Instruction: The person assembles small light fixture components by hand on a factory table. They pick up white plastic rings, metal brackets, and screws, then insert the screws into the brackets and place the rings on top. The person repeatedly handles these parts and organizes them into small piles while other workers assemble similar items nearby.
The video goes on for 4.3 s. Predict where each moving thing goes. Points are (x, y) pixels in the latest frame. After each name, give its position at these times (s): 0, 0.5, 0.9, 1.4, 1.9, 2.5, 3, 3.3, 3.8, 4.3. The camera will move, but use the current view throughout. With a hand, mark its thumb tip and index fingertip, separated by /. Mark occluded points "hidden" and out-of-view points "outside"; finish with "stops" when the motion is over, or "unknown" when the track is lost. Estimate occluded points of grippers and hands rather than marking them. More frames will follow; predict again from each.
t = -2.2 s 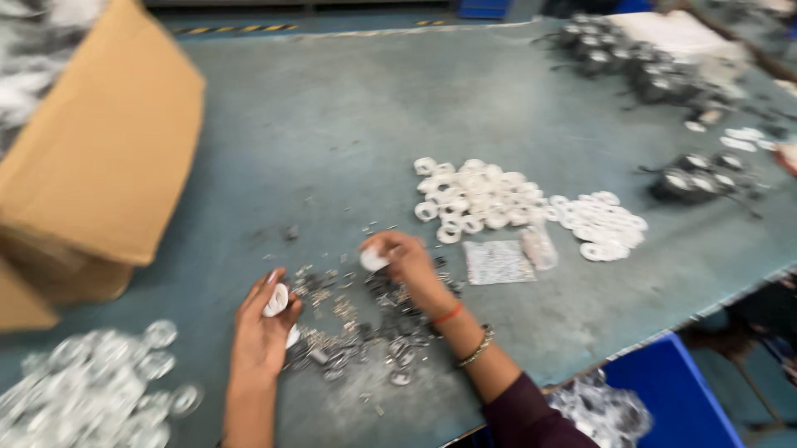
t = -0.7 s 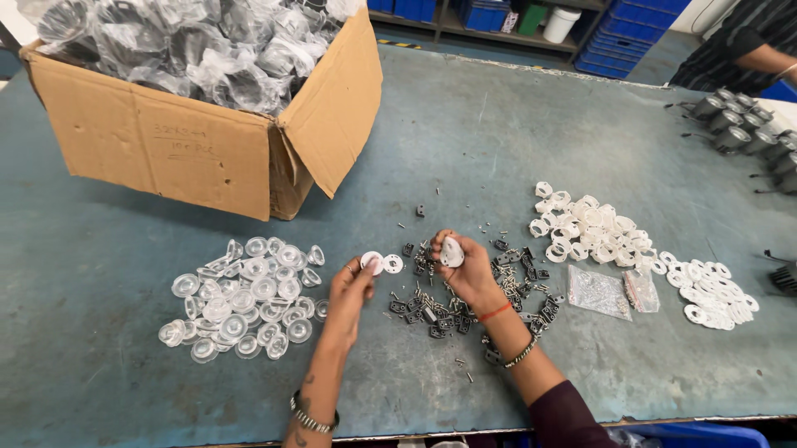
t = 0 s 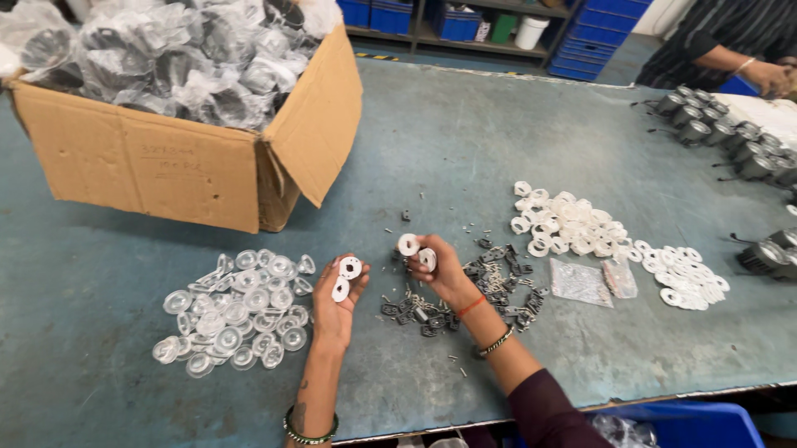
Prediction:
bunch of flat white plastic rings: (423, 258) (485, 307) (613, 313) (677, 260) (703, 268) hidden hidden hidden hidden hidden
few flat white plastic rings: (346, 276) (485, 307) hidden hidden hidden hidden hidden hidden hidden hidden
left hand: (335, 264)/(350, 258) (519, 297)/(505, 277) (553, 350)/(559, 337) (457, 366)/(459, 356) (470, 369)/(472, 361) (494, 364)/(487, 344) (480, 304)/(458, 270) (440, 253)/(418, 226) (439, 213)/(421, 188) (433, 205)/(422, 185)
right hand: (417, 243)/(400, 249) (502, 297)/(482, 282) (630, 299)/(621, 296) (661, 253)/(672, 252) (690, 260)/(695, 257) (571, 321)/(575, 292) (488, 288)/(488, 264) (497, 241)/(492, 229) (465, 193)/(473, 181) (434, 222)/(420, 215)

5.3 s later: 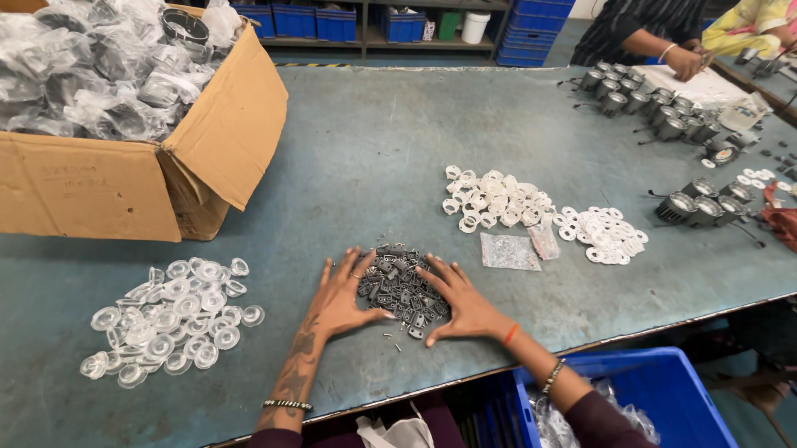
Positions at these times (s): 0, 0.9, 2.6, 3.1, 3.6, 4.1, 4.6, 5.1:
bunch of small black brackets: hidden hidden hidden hidden hidden (320, 243) (340, 253) (343, 258)
left hand: (390, 316)/(373, 250) (381, 245)/(376, 245) unknown
right hand: (424, 343)/(418, 264) (390, 251)/(392, 239) (431, 242)/(435, 237) (436, 239)/(436, 229) (434, 241)/(434, 230) (460, 208)/(451, 212) (465, 204)/(458, 207) (417, 266)/(410, 253)

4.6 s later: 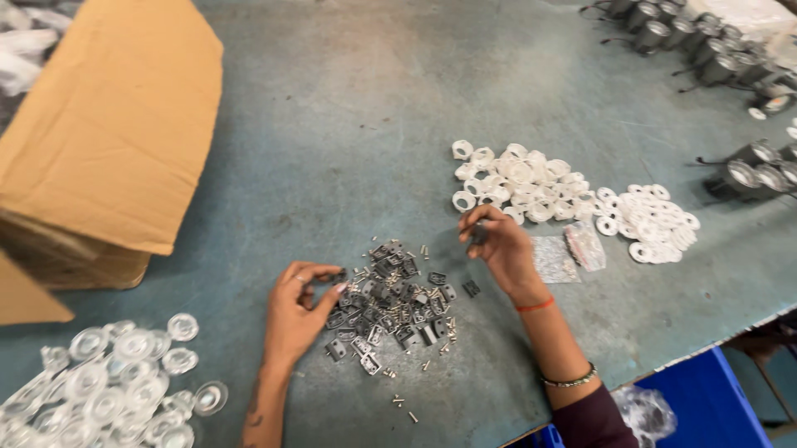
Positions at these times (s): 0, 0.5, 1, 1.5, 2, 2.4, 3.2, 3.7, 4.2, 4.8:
bunch of small black brackets: (311, 292) (315, 299) (312, 292) (328, 300) (346, 309) (336, 305) (318, 297) (331, 307) (336, 308) (290, 284)
left hand: (341, 290)/(338, 273) (352, 293)/(343, 277) (344, 276)/(345, 271) (382, 300)/(383, 282) (373, 298)/(369, 285) (379, 313)/(374, 299) (351, 285)/(350, 274) (364, 301)/(353, 297) (364, 305)/(351, 295) (273, 261)/(298, 251)
right hand: (479, 222)/(468, 223) (416, 311)/(405, 290) (457, 237)/(442, 244) (414, 297)/(406, 281) (418, 297)/(424, 277) (416, 296)/(413, 278) (421, 270)/(411, 256) (424, 254)/(415, 253) (438, 253)/(440, 261) (445, 241)/(437, 250)

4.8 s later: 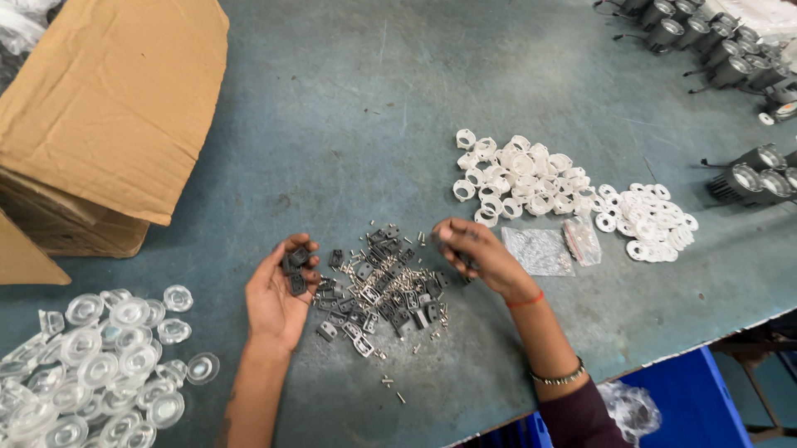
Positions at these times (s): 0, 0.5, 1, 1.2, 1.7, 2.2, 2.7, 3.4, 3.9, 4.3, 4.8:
pile of dark brackets and screws: (384, 290) (384, 290) (384, 290) (384, 290) (384, 290) (384, 290) (384, 290) (384, 290) (389, 305) (386, 288) (377, 286)
bunch of small black brackets: (296, 268) (423, 296) (476, 348) (548, 327) (717, 259) (673, 211) (699, 257) (717, 252) stops
pile of flat white rings: (646, 220) (646, 220) (646, 220) (646, 220) (646, 220) (633, 238) (638, 235) stops
left hand: (280, 248)/(304, 240) (391, 282)/(410, 251) (526, 361)/(505, 317) (537, 369)/(530, 338) (498, 354)/(497, 354) (490, 353)/(486, 353) (498, 367)/(499, 365) (509, 392)/(512, 380) (393, 383)/(342, 316) (390, 339)/(379, 287) (386, 317)/(388, 282)
right hand: (447, 237)/(439, 245) (465, 275)/(426, 265) (504, 330)/(482, 330) (595, 316)/(576, 324) (731, 242)/(726, 252) (676, 201)/(679, 206) (723, 251)/(726, 241) (613, 309)/(619, 300) (417, 371)/(428, 291) (406, 338)/(404, 297) (408, 299)/(396, 277)

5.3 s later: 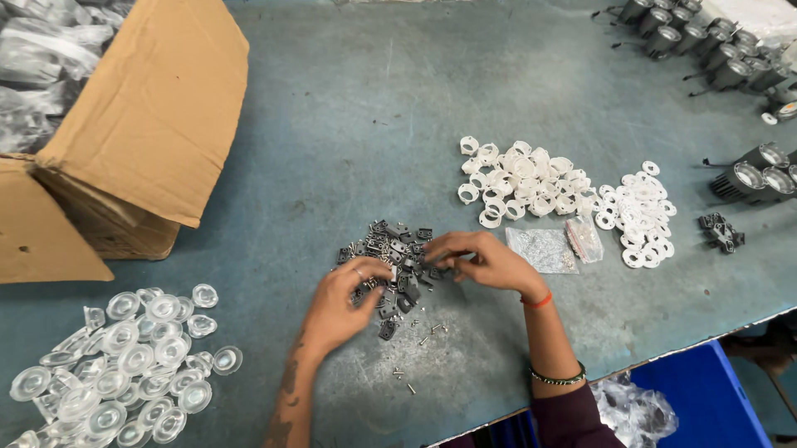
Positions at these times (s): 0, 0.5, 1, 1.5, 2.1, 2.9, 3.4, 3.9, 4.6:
bunch of dark grey brackets: hidden hidden (457, 257) (435, 264) (457, 245) (444, 258) (440, 254) (436, 250) (450, 246)
left hand: (382, 290)/(390, 274) (387, 309)/(391, 287) (410, 298)/(409, 290) (400, 291)/(399, 273) (401, 281)/(401, 272) (356, 277)/(355, 270) unknown
right hand: (452, 264)/(427, 256) (453, 300)/(448, 263) (449, 270)/(433, 259) (422, 284)/(419, 261) (433, 241)/(432, 244) (426, 280)/(431, 258) (412, 308)/(401, 282) (443, 240)/(431, 238) (428, 255)/(438, 242)

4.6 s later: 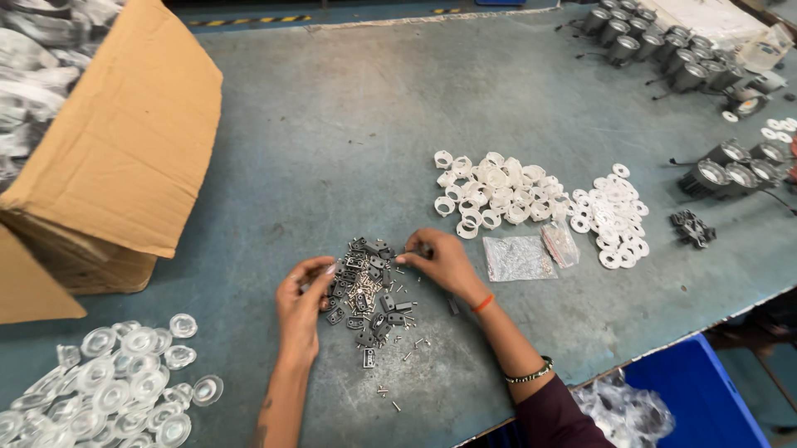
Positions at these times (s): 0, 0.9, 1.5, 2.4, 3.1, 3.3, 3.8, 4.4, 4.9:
bunch of dark grey brackets: (421, 251) (421, 247) (417, 251) (427, 275) (457, 303) (476, 314) (408, 324) (440, 321) (397, 308)
left hand: (333, 271)/(331, 258) (378, 247)/(376, 236) (386, 256)/(385, 244) (409, 312)/(401, 297) (346, 299)/(353, 302) (378, 331)/(368, 323) (388, 343)/(374, 336) (390, 348)/(379, 342) (308, 361)/(326, 361)
right hand: (399, 262)/(410, 248) (406, 263)/(409, 244) (405, 263)/(409, 253) (420, 303)/(412, 276) (440, 316)/(447, 294) (463, 288)/(456, 291) (399, 333)/(399, 315) (428, 301)/(417, 303) (384, 320)/(386, 300)

